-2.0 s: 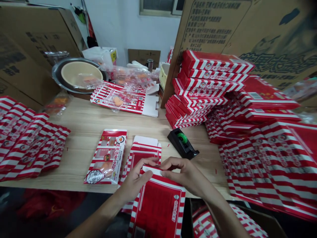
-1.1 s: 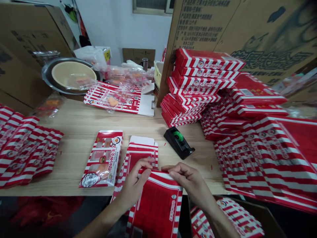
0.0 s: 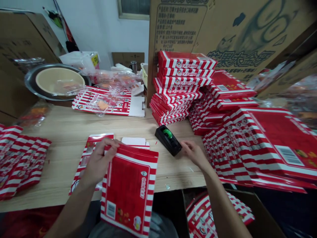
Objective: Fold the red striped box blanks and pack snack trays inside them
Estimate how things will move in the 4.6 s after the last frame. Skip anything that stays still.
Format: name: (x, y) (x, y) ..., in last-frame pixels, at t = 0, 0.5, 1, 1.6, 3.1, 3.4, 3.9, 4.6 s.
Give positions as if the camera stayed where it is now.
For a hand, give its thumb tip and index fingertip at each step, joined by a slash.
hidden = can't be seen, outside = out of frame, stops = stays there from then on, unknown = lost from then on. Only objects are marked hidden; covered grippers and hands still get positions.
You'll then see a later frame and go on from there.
red striped snack box: (129, 188) (122, 193) (123, 202) (135, 202) hidden (138, 158) stops
red striped snack box: (89, 159) (89, 159) (89, 159) (89, 159) (124, 182) (127, 185) (129, 198) (131, 205)
left hand: (119, 147)/(119, 151) (127, 150)/(128, 154) (136, 160)/(137, 164) (138, 159)/(140, 163) (104, 146)/(110, 137) (109, 156)/(115, 143) (116, 167)/(119, 178) (121, 169)/(128, 160)
right hand: (180, 143)/(178, 144) (181, 148)/(181, 152) (160, 166)/(162, 169) (144, 175)/(140, 173) (147, 146)/(157, 136) (149, 150)/(146, 146) (152, 168)/(152, 173) (140, 171)/(143, 172)

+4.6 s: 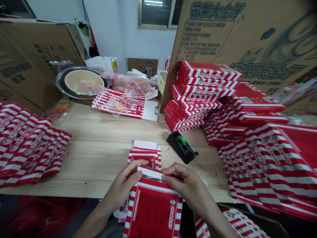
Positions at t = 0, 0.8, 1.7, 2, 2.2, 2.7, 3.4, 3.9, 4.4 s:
red striped snack box: (145, 159) (145, 159) (145, 159) (145, 159) (145, 159) (145, 159) (145, 159) (146, 185) (148, 212)
red striped snack box: (154, 208) (160, 214) (164, 216) (141, 199) (136, 197) (141, 189) (154, 214) (146, 176) (145, 175)
left hand: (141, 171)/(147, 163) (143, 185)/(148, 186) (150, 183)/(150, 182) (125, 151)/(124, 152) (132, 152)/(131, 154) (139, 152)/(139, 156) (170, 175)/(174, 181) (132, 131)/(131, 133) (135, 173)/(136, 166)
right hand: (162, 176)/(164, 177) (177, 201)/(165, 187) (181, 205)/(169, 183) (197, 149)/(193, 152) (193, 149)/(191, 153) (195, 155)/(195, 160) (168, 191)/(160, 152) (183, 159)/(172, 150) (157, 175)/(155, 169)

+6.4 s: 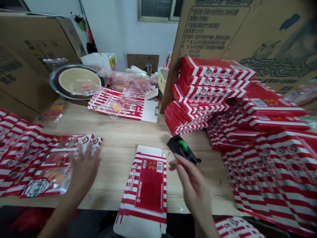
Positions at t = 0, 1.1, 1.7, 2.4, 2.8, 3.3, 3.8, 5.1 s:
red striped snack box: (94, 145) (90, 155) stops
red striped box blank: (146, 188) (143, 201) (159, 202) (162, 219) (164, 223) (164, 225) (151, 202) (136, 231)
left hand: (100, 157)/(104, 152) (164, 166)/(159, 168) (146, 179)/(145, 161) (150, 183)/(158, 177) (152, 189)/(155, 173) (146, 186)/(152, 178) (133, 164)/(136, 158) (158, 181)/(168, 182)

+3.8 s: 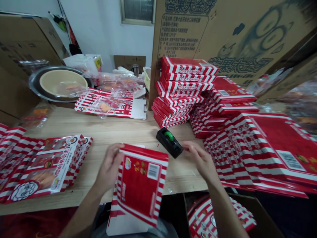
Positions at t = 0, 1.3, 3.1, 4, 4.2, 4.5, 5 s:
red striped box blank: (141, 185) (126, 210) (129, 187) (133, 194) (136, 194) (136, 197) (133, 196)
clear wrapped snack tray: (109, 105) (109, 105) hidden (171, 136) (168, 141) (163, 140) (138, 179)
left hand: (122, 153)/(125, 148) (144, 162)/(153, 162) (135, 141)/(136, 153) (134, 145)/(134, 148) (131, 144)/(132, 146) (135, 148)/(135, 157) (129, 151)/(129, 157)
right hand: (187, 150)/(179, 147) (156, 187)/(153, 150) unknown

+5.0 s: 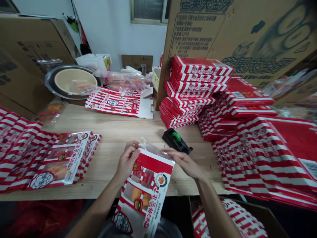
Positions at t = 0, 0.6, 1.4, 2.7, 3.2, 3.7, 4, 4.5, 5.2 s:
red striped box blank: (145, 193) (145, 189) hidden (110, 160) stops
red striped box blank: (139, 152) (139, 152) (139, 152) (149, 191) (157, 179) (159, 183) (161, 186) (160, 192) (166, 198)
clear wrapped snack tray: (148, 177) (146, 178) hidden (107, 163) stops
right hand: (173, 154)/(165, 152) (177, 157)/(168, 156) (155, 166)/(156, 157) (160, 177)/(157, 163) (167, 168)/(165, 160) (165, 178)/(182, 161) (179, 168)/(184, 153) (179, 163)/(177, 153) (170, 166)/(173, 167)

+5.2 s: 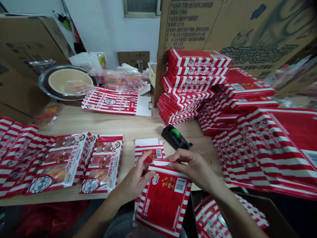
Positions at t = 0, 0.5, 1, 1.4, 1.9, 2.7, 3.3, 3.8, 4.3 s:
red striped box blank: (163, 198) (165, 202) (164, 201) (162, 201) (144, 179) (144, 188) (167, 157) hidden hidden
left hand: (151, 171)/(152, 154) (153, 175)/(158, 158) (150, 175)/(156, 166) (149, 171)/(152, 164) (138, 139)/(143, 137) (164, 152)/(172, 153) (154, 131)/(159, 126) (135, 88)/(136, 89) (129, 81)/(129, 82)
right hand: (168, 164)/(171, 165) (162, 164)/(163, 166) (172, 170)/(168, 172) (184, 184)/(174, 175) (188, 142)/(188, 146) (185, 171)/(181, 140) (182, 156)/(170, 150) unknown

